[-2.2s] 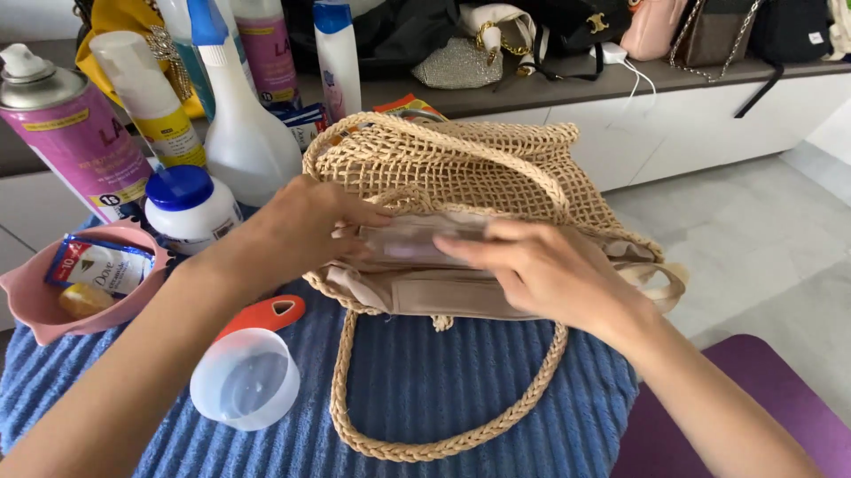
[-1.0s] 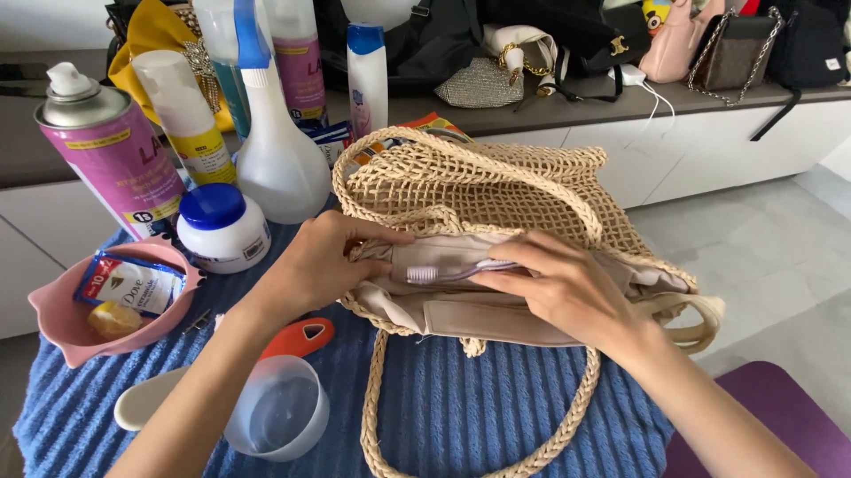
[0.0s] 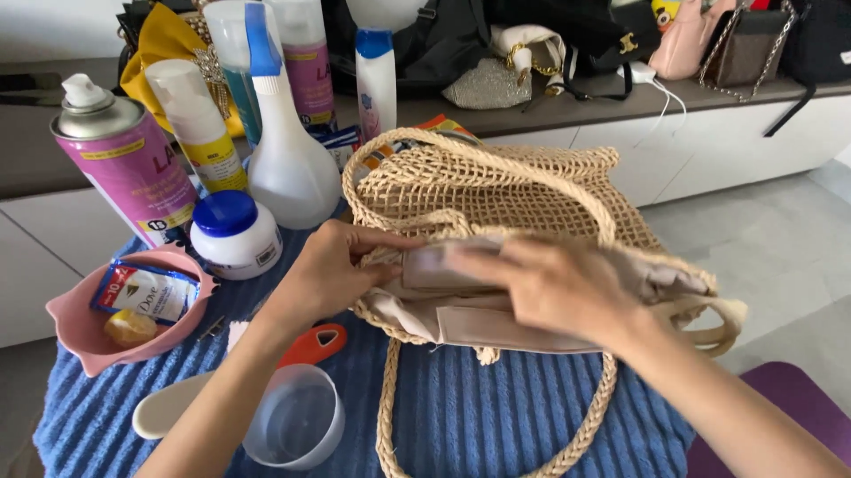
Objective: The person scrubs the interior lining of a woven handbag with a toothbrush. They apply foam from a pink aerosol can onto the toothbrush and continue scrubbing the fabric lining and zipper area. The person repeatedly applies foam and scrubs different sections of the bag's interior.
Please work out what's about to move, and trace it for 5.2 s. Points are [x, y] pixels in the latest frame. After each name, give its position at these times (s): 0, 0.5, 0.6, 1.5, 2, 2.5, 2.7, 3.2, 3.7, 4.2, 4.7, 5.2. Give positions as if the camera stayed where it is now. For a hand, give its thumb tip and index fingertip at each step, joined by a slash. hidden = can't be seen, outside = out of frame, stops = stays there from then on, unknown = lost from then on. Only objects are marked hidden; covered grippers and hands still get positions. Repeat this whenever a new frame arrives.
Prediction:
purple toothbrush: [468, 260] [467, 261] [467, 286] [481, 268] [488, 260] [490, 273] [488, 278] [496, 290] [521, 271] [546, 255] [548, 275] [545, 295]
left hand: [396, 268]/[420, 248] [392, 271]/[418, 250] [395, 269]/[418, 249] [402, 271]/[419, 252] [404, 265]/[417, 254] [406, 272]/[419, 258] [409, 273]/[421, 264] [405, 273]/[419, 262] [406, 275]/[419, 259] [406, 270]/[417, 266] [449, 265]/[441, 243] [449, 261]/[442, 238]
right hand: [506, 274]/[449, 265] [517, 268]/[445, 270] [513, 274]/[447, 279] [537, 267]/[461, 264] [534, 265]/[458, 274] [542, 264]/[471, 271] [540, 277]/[468, 284] [543, 270]/[474, 278] [587, 268]/[503, 264] [569, 279]/[487, 274] [597, 287]/[518, 282] [589, 283]/[518, 281]

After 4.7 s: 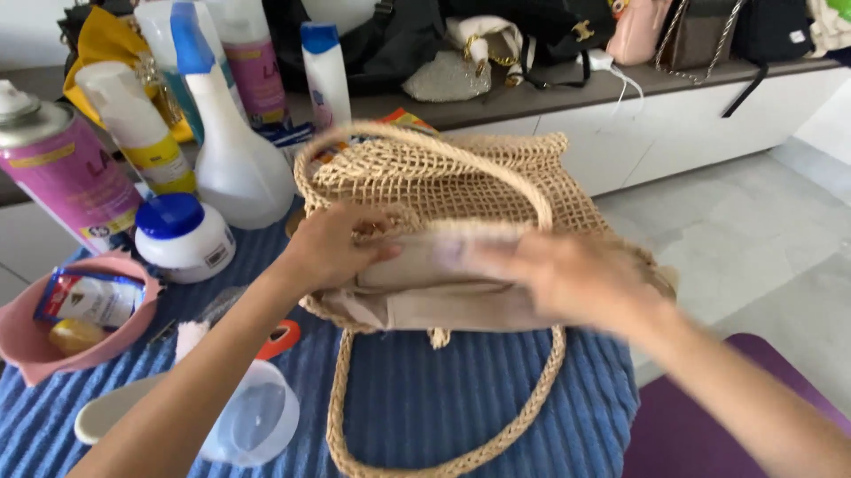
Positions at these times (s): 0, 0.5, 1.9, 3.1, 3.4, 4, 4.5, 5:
woven straw handbag: [456, 228] [454, 227] [454, 225] [461, 240] [459, 243] [472, 245] [462, 242] [459, 242]
purple toothbrush: [492, 255] [487, 273] [544, 253] [622, 397] [620, 408] [591, 305] [592, 293] [559, 356]
left hand: [399, 251]/[394, 231] [400, 248]/[394, 227] [393, 236]/[389, 215] [486, 364]/[496, 335] [541, 439]/[518, 348] [436, 197]/[421, 244] [510, 346]/[520, 301] [458, 363]/[499, 328]
right hand: [539, 263]/[463, 263] [529, 259]/[461, 262] [596, 255]/[515, 247] [650, 461]/[637, 390] [656, 465]/[614, 407] [617, 360]/[584, 283] [612, 350]/[589, 275] [586, 454]/[545, 342]

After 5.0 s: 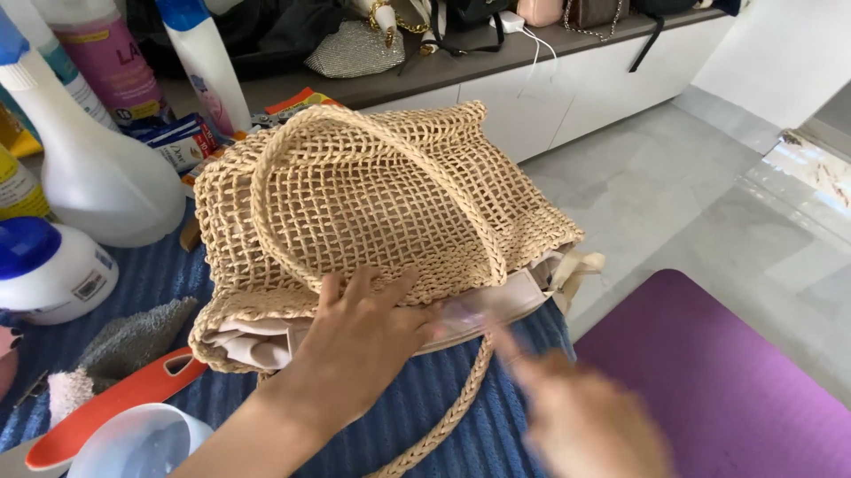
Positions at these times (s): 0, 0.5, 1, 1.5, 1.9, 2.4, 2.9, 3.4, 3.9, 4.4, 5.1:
purple toothbrush: [492, 335] [474, 349] [479, 339] [503, 337] [478, 354] [477, 345] [491, 338] [460, 344] [525, 317] [522, 329] [580, 307]
left hand: [392, 361]/[430, 316] [399, 350]/[421, 306] [408, 346]/[423, 308] [393, 346]/[420, 312] [392, 339]/[423, 306] [408, 337]/[415, 313] [418, 337]/[420, 315] [407, 349]/[403, 310] [394, 379]/[417, 318] [392, 368]/[418, 314] [392, 371]/[414, 309]
right hand: [526, 428]/[477, 323] [550, 360]/[503, 266] [525, 398]/[488, 308] [550, 411]/[508, 306] [545, 398]/[500, 307] [531, 422]/[481, 332] [546, 392]/[503, 304] [540, 420]/[469, 328] [536, 422]/[501, 353] [574, 417]/[510, 321] [620, 393]/[569, 314]

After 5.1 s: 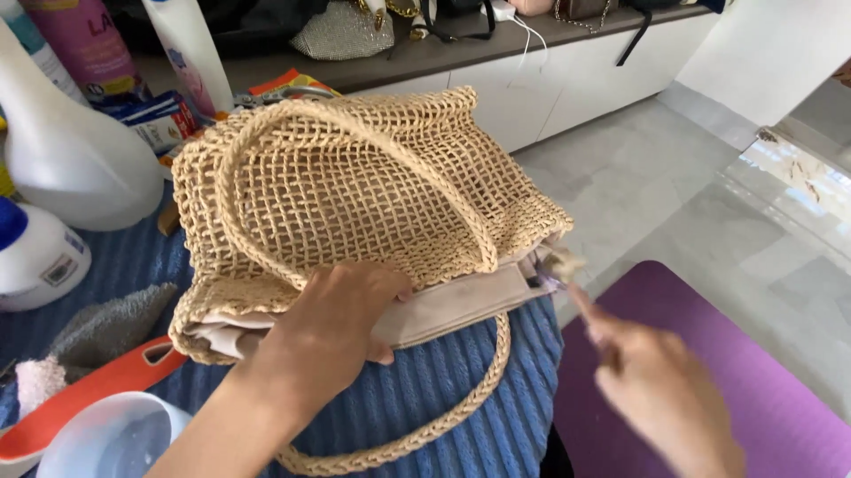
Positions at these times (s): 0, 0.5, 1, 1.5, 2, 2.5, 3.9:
purple toothbrush: [574, 299] [520, 335] [400, 350] [340, 360] [362, 331] [364, 355] [464, 326]
left hand: [387, 362]/[409, 300] [375, 384]/[407, 299] [306, 398]/[333, 322] [248, 355]/[293, 344] [259, 374]/[292, 319] [287, 376]/[292, 328] [312, 373]/[298, 333]
right hand: [613, 383]/[563, 305] [572, 404]/[529, 322] [458, 390]/[391, 328] [414, 371]/[319, 343] [410, 359]/[344, 321] [432, 368]/[347, 346] [537, 385]/[468, 309]

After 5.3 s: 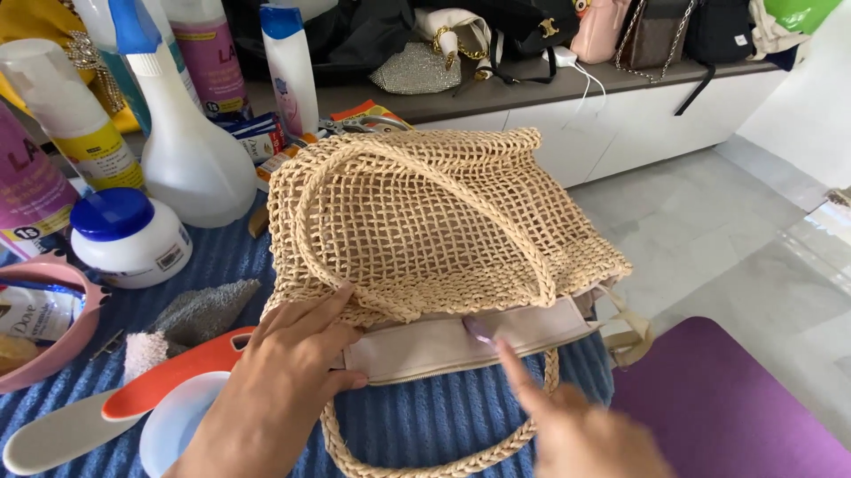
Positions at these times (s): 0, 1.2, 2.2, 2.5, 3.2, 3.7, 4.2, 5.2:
purple toothbrush: [503, 353] [589, 350] [528, 366] [534, 357] [554, 381] [574, 396] [555, 381] hidden
left hand: [361, 383]/[362, 342] [358, 389]/[359, 339] [359, 387]/[351, 351] [361, 389]/[354, 347] [359, 389]/[354, 348] [360, 386]/[355, 348] [357, 386]/[360, 339] [342, 382]/[362, 339]
right hand: [550, 438]/[497, 327] [615, 417]/[589, 364] [538, 443]/[526, 337] [613, 415]/[534, 346] [610, 436]/[547, 350] [616, 420]/[555, 375] [637, 437]/[544, 360] unknown

